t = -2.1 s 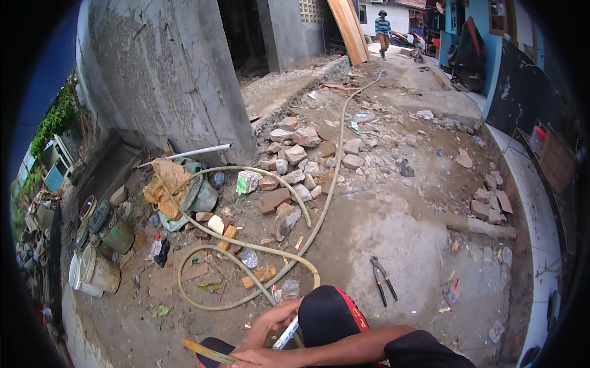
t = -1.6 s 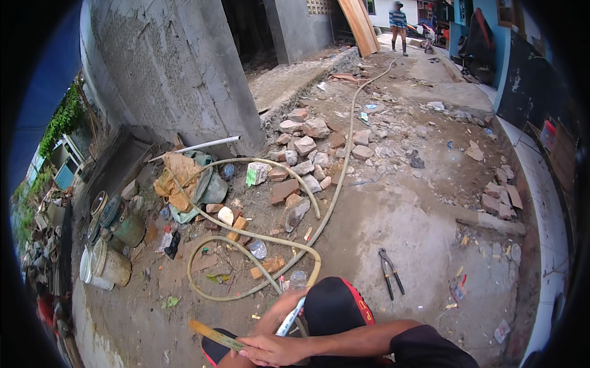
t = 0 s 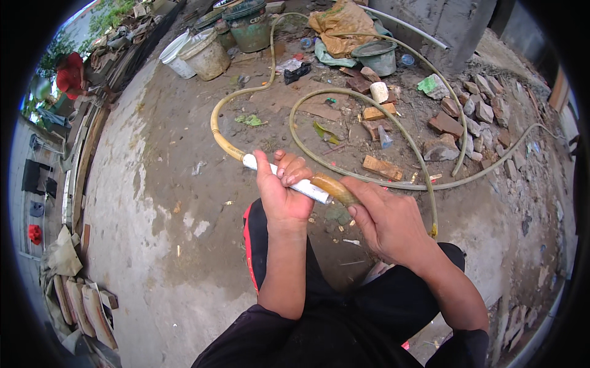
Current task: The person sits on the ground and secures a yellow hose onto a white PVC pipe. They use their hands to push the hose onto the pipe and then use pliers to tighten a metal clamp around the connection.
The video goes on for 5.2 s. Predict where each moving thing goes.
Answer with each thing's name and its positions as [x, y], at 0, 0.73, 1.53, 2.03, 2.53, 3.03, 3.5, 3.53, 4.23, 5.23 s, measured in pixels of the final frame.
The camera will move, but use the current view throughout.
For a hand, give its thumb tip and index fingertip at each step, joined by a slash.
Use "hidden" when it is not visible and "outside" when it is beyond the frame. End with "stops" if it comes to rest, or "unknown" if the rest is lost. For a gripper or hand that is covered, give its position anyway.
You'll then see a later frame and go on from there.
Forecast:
white PVC pipe with attached yellow hose: [288, 179] [289, 166] [272, 162] [266, 169] [270, 170] [273, 165] [275, 165] [275, 165] [281, 160] [258, 173]
greenish-yellow hose with brown tip: [332, 188] [372, 171] [320, 209] [317, 206] [322, 202] [322, 202] [323, 203] [323, 204] [323, 214] [323, 198]
left hand: [254, 151]/[275, 156] [246, 132]/[271, 129] [243, 142]/[269, 151] [233, 153]/[256, 158] [233, 158]/[265, 160] [237, 151]/[274, 157] [238, 152]/[278, 159] [238, 152]/[277, 159] [248, 143]/[285, 162] [222, 163]/[248, 164]
right hand: [360, 204]/[357, 179] [372, 188]/[352, 172] [322, 217]/[332, 214] [319, 211]/[321, 218] [320, 210]/[330, 211] [322, 206]/[322, 219] [318, 212]/[332, 210] [318, 213]/[332, 211] [317, 221]/[330, 223] [323, 208]/[326, 202]

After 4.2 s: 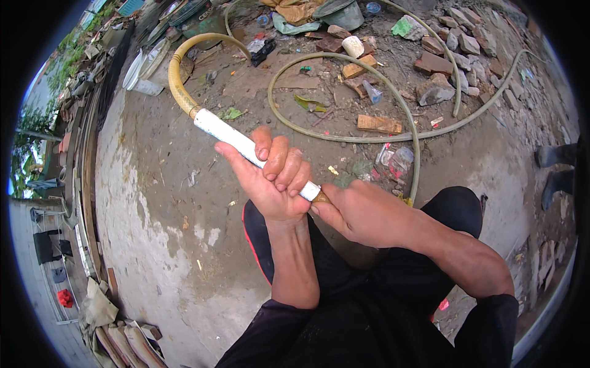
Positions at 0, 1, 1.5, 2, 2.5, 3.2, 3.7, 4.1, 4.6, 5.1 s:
white PVC pipe with attached yellow hose: [255, 155] [239, 175] [244, 177] [246, 171] [248, 169] [252, 165] [259, 172] [265, 172] [262, 172] [272, 191]
greenish-yellow hose with brown tip: [322, 199] [315, 184] [306, 198] [311, 200] [317, 191] [317, 194] [313, 210] [309, 214] [300, 221] [311, 246]
left hand: [215, 148]/[260, 156] [200, 176]/[223, 170] [204, 176]/[229, 170] [205, 169]/[236, 165] [207, 170]/[248, 161] [210, 162]/[254, 160] [226, 169]/[267, 171] [248, 174]/[285, 182] [257, 188]/[292, 199] [270, 206]/[302, 219]
right hand: [317, 209]/[334, 206] [317, 197]/[319, 188] [311, 208]/[307, 191] [315, 200]/[316, 220] [313, 205]/[330, 195] [315, 203]/[331, 200] [310, 215]/[321, 219] [308, 216]/[313, 223] [301, 225]/[304, 232] [306, 248]/[307, 248]

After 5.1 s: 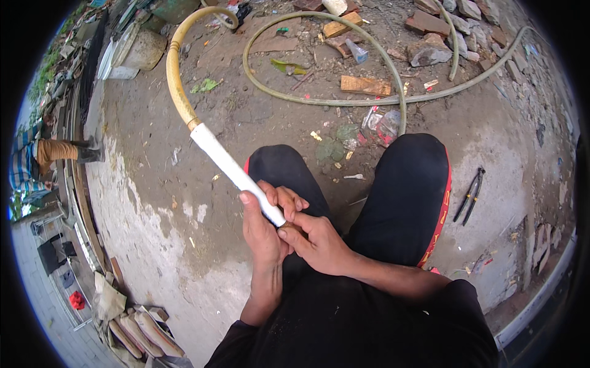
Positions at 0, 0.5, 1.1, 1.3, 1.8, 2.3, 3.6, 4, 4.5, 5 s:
white PVC pipe with attached yellow hose: [237, 176] [255, 161] [332, 109] [329, 92] [322, 84] [324, 86] [290, 99] [297, 101] [296, 104] [292, 109]
greenish-yellow hose with brown tip: [288, 228] [299, 228] [330, 209] [330, 221] [334, 162] [360, 158] [335, 178] [342, 183] [337, 182] [343, 176]
left hand: [235, 193]/[273, 203] [249, 183]/[289, 190] [329, 97]/[341, 107] [336, 92]/[337, 93] [309, 53]/[332, 70] [295, 69]/[328, 80] [259, 74]/[296, 90] [268, 73]/[304, 93] [269, 77]/[304, 96] [272, 83]/[306, 102]
right hand: [282, 231]/[284, 230] [304, 227]/[296, 229] [335, 207]/[323, 201] [330, 222]/[322, 215] [335, 171]/[333, 168] [359, 163]/[354, 165] [348, 177]/[329, 175] [342, 189]/[333, 181] [348, 183]/[332, 191] [343, 181]/[344, 187]

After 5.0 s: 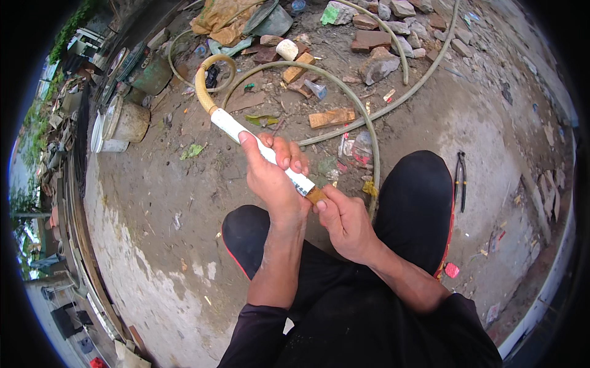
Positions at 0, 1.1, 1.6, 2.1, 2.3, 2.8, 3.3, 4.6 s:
white PVC pipe with attached yellow hose: [262, 153] [290, 136] [384, 153] stops
greenish-yellow hose with brown tip: [317, 197] [305, 196] [327, 164] [230, 139] [267, 147] [374, 131] [394, 147] [372, 105]
black pliers with yellow bands: [460, 180] [460, 180] [460, 180] [459, 178] [456, 170] [437, 170] [435, 167] [438, 152]
left hand: [239, 135]/[269, 143] [256, 148]/[249, 131] [333, 204]/[342, 180] [240, 162]/[250, 146] [268, 167]/[287, 160] [368, 130]/[362, 143] [391, 146]/[380, 148] [364, 102]/[367, 123]
right hand: [317, 201]/[323, 207] [306, 205]/[305, 220] [355, 181]/[361, 164] [455, 184]/[464, 182] [452, 185]/[459, 181] [433, 186]/[439, 174] [432, 188]/[437, 178] [421, 134]/[420, 120]

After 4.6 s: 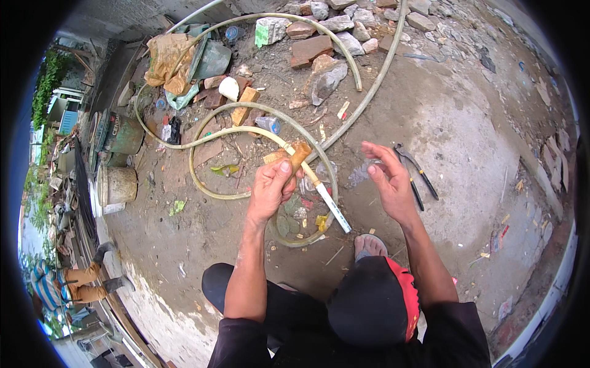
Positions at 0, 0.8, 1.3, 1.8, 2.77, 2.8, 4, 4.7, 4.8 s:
white PVC pipe with attached yellow hose: [334, 208] [334, 208] [334, 208] [345, 200] [172, 203] [172, 202] [160, 216] [158, 224] [159, 225]
greenish-yellow hose with brown tip: [299, 155] [324, 176] [374, 164] [438, 204] [162, 249] [166, 251] [189, 231] [178, 269] [177, 271]
left hand: [286, 159]/[300, 177] [314, 179]/[332, 196] [355, 185]/[371, 179] [342, 184]/[332, 189] [141, 202]/[141, 204] [142, 203]/[142, 203] [127, 232]/[135, 220] [121, 231]/[123, 231] [121, 231]/[123, 231]
right hand: [368, 170]/[367, 149] [324, 163]/[312, 162] [380, 154]/[361, 154] [445, 196]/[430, 183] [174, 259]/[169, 249] [178, 259]/[172, 249] [191, 244]/[203, 237] [174, 269]/[190, 284] [175, 272]/[193, 286]

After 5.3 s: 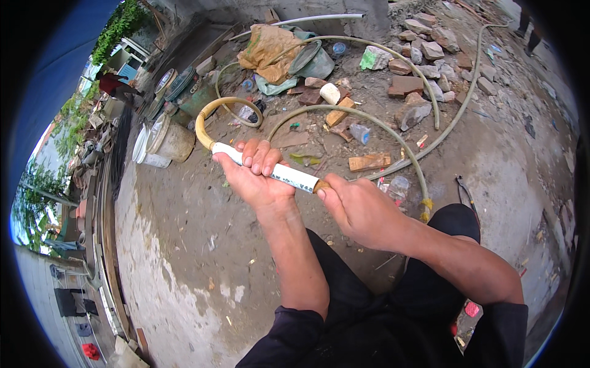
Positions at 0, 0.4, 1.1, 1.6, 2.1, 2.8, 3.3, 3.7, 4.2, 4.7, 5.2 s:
white PVC pipe with attached yellow hose: [265, 167] [259, 170] [267, 166] [274, 157] [274, 168] [276, 208] [270, 222] [267, 228] [264, 231] [268, 234] [274, 232]
greenish-yellow hose with brown tip: [322, 187] [322, 189] [324, 197] [324, 192] [329, 202] [319, 250] [317, 260] [313, 262] [309, 261] [315, 261] [322, 260]
left hand: [211, 157]/[238, 149] [200, 160]/[232, 150] [212, 148]/[243, 144] [238, 145]/[272, 144] [239, 156]/[273, 156] [251, 201]/[282, 204] [245, 215]/[276, 216] [241, 224]/[275, 226] [247, 233]/[280, 234] [254, 236]/[286, 235] [259, 236]/[293, 234]
right hand: [322, 193]/[332, 195] [319, 201]/[332, 192] [321, 211]/[337, 197] [323, 204]/[341, 202] [328, 211]/[336, 215] [309, 254]/[322, 247] [318, 248]/[316, 250] [317, 255]/[319, 252] [315, 257]/[316, 254] [319, 264]/[317, 259] [323, 261]/[319, 259]

